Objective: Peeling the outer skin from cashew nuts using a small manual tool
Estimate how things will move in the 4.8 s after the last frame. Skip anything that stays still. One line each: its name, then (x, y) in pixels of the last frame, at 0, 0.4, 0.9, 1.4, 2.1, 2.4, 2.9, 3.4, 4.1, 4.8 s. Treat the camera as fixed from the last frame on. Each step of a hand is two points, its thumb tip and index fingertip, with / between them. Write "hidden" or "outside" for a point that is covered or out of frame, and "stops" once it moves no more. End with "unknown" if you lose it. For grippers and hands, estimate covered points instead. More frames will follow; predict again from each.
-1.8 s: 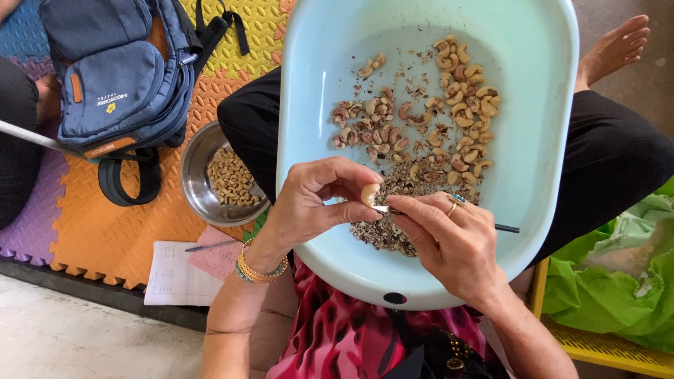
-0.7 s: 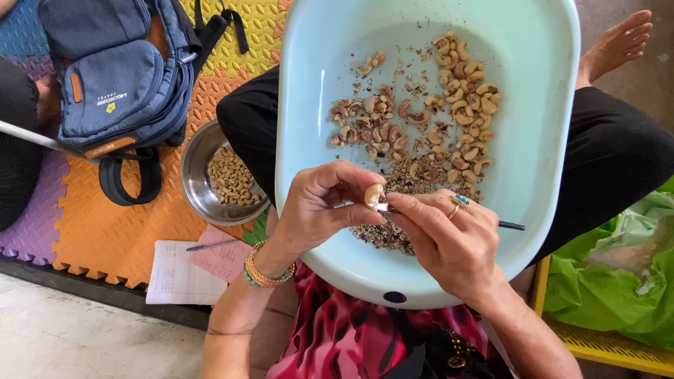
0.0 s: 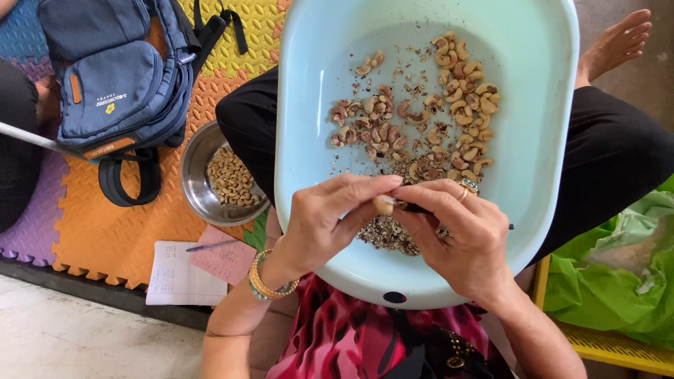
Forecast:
small black-handled peeling knife: (432, 211) (441, 218) (429, 212) (431, 211) (444, 215) (444, 216) (447, 216) (454, 206) (444, 214) (454, 214)
whole pale cashew nut: (383, 205) (384, 206) (378, 200) (381, 196) (375, 191) (378, 190) (381, 191) (381, 200) (379, 191) (378, 190)
left hand: (383, 207)/(395, 178) (384, 218)/(402, 187) (383, 214)/(392, 190) (377, 208)/(392, 185) (366, 212)/(375, 182) (369, 212)/(376, 183) (376, 207)/(379, 184) (380, 219)/(379, 191) (378, 211)/(374, 187) (378, 207)/(374, 188)
right hand: (402, 202)/(395, 191) (404, 219)/(390, 199) (400, 213)/(402, 194) (401, 209)/(401, 189) (402, 212)/(392, 189) (402, 209)/(392, 188) (408, 202)/(397, 185) (423, 192)/(409, 179) (405, 203)/(389, 188) (413, 194)/(397, 179)

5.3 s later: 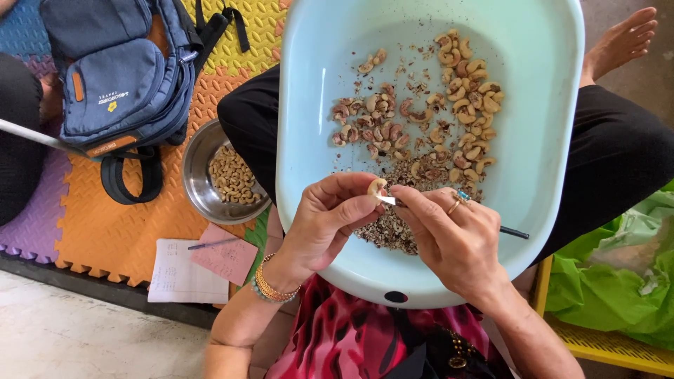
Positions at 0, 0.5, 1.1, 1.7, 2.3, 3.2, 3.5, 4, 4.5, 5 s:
small black-handled peeling knife: (449, 216) (453, 215) (518, 234) (443, 219) (464, 214) (445, 221) (448, 222) (463, 213) (493, 208) (501, 207)
whole pale cashew nut: (376, 188) (384, 187) (433, 202) (373, 194) (391, 211) (382, 196) (380, 195) (386, 202) (211, 146) hidden
left hand: (370, 200)/(371, 180) (378, 199)/(378, 178) (416, 226)/(429, 199) (372, 215)/(373, 188) (387, 228)/(387, 206) (377, 210)/(380, 189) (375, 210)/(377, 190) (380, 216)/(385, 195) (221, 156)/(210, 140) (293, 162)/(290, 153)
right hand: (407, 202)/(398, 188) (410, 198)/(397, 181) (477, 194)/(481, 179) (404, 205)/(398, 188) (421, 189)/(410, 174) (403, 208)/(391, 194) (404, 205)/(393, 191) (427, 194)/(418, 179) (455, 185)/(454, 164) (461, 183)/(461, 163)

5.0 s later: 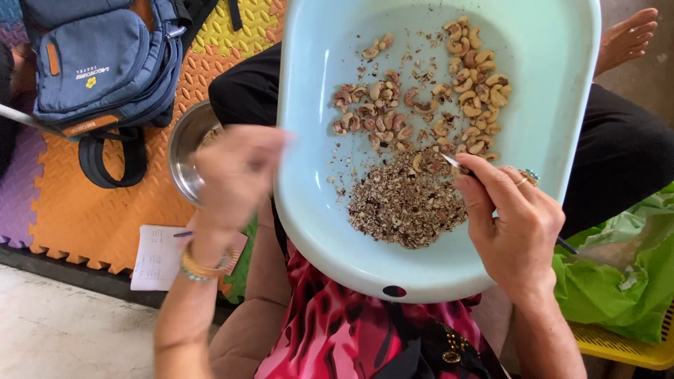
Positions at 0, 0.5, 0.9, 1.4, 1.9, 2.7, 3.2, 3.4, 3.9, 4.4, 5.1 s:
small black-handled peeling knife: (503, 201) (509, 204) (463, 195) (454, 199) (458, 202) (449, 210) (447, 198) (448, 201) (454, 197) (521, 196) (574, 203)
left hand: (291, 147)/(289, 138) (363, 166)/(366, 174) (389, 194)/(397, 186) (393, 195)/(402, 181) (393, 186)/(408, 173) (395, 184)/(404, 176) (395, 194)/(403, 182) (391, 189)/(398, 187) (394, 177)/(400, 180) (250, 158)/(249, 145) (331, 172)/(346, 155)
right hand: (464, 176)/(466, 155) (466, 179)/(468, 158) (431, 195)/(434, 165) (416, 197)/(419, 171) (416, 198)/(423, 175) (422, 193)/(412, 190) (420, 189)/(411, 186) (413, 191)/(412, 191) (415, 188)/(412, 184) (504, 170)/(488, 166) (573, 194)/(550, 171)

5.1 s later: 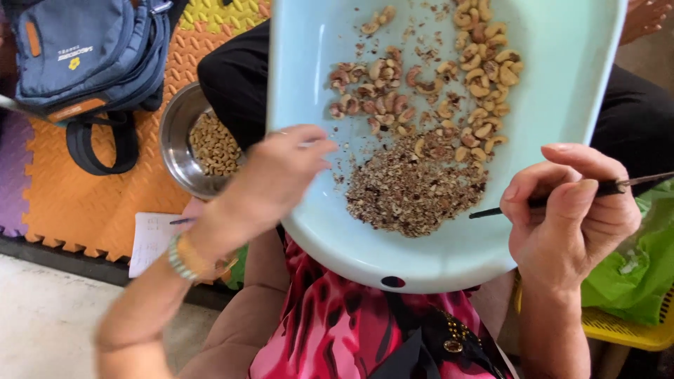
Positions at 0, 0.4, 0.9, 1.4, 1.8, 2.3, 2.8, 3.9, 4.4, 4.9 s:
small black-handled peeling knife: (579, 192) (579, 194) (570, 188) (458, 212) (461, 202) (466, 207) (458, 214) (444, 202) stops
small cashew fragment: hidden hidden (402, 209) (404, 205) (409, 204) (403, 185) (402, 190) (384, 174) (383, 180) (379, 179)
left hand: (320, 163)/(334, 145) (373, 178)/(372, 190) (390, 209)/(397, 209) (377, 209)/(398, 193) (392, 211)/(404, 197) (388, 187)/(400, 179) (388, 193)/(393, 178) (370, 168)/(374, 163) (371, 174)/(373, 168) (367, 173)/(369, 167)
right hand: (579, 183)/(553, 157) (578, 181)/(550, 161) (555, 168)/(533, 159) (416, 211)/(412, 194) (415, 217)/(416, 202) (415, 195)/(413, 181) (410, 198)/(410, 192) (409, 193)/(395, 171) (408, 192)/(395, 173) (407, 190)/(389, 170)

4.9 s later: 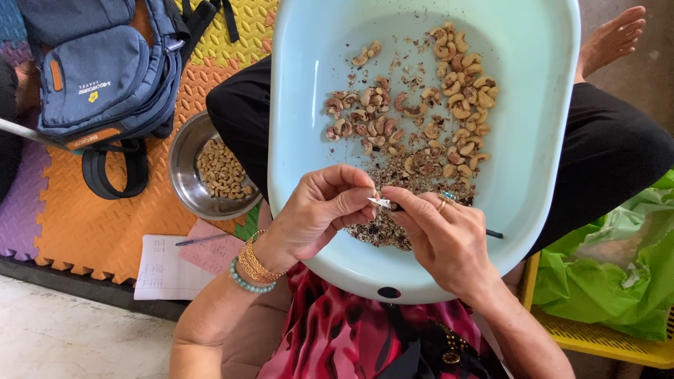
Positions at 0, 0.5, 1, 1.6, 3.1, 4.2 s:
small black-handled peeling knife: (434, 216) (436, 217) (437, 214) (427, 210) (435, 217) (536, 202)
left hand: (365, 190)/(367, 185) (367, 193)/(371, 186) (366, 197)/(370, 187) (372, 199)/(376, 188) (366, 207)/(360, 173) (218, 162)/(213, 150)
right hand: (401, 205)/(385, 187) (400, 208)/(387, 192) (404, 201)/(390, 183) (392, 211)/(394, 188) (397, 206)/(387, 189) (532, 198)/(515, 177)

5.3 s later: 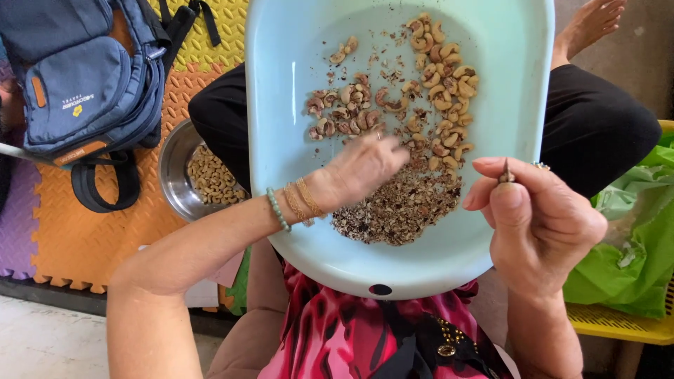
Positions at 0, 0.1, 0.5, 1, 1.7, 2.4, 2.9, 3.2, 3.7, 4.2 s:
small black-handled peeling knife: (507, 179) (512, 180) (466, 183) (430, 204) (432, 203) (436, 203) (438, 201) (431, 203) (427, 201) (424, 198)
cashew nut with brown skin patches: hidden hidden (406, 162) (366, 173) (361, 170) (354, 173) (348, 185) (344, 176) (346, 177) (345, 183)
left hand: (380, 155)/(385, 165) (393, 207)/(397, 211) (400, 179)/(416, 156) (359, 196)/(371, 163) (353, 193)/(363, 159) (348, 196)/(355, 167) (340, 203)/(347, 175) (339, 195)/(341, 170) (342, 196)/(340, 175) (341, 196)/(344, 168)
right hand: (503, 181)/(487, 164) (509, 182)/(491, 165) (457, 191)/(448, 171) (394, 199)/(386, 175) (392, 198)/(385, 176) (392, 188)/(383, 171) (386, 174)/(383, 161) (387, 187)/(378, 171) stops

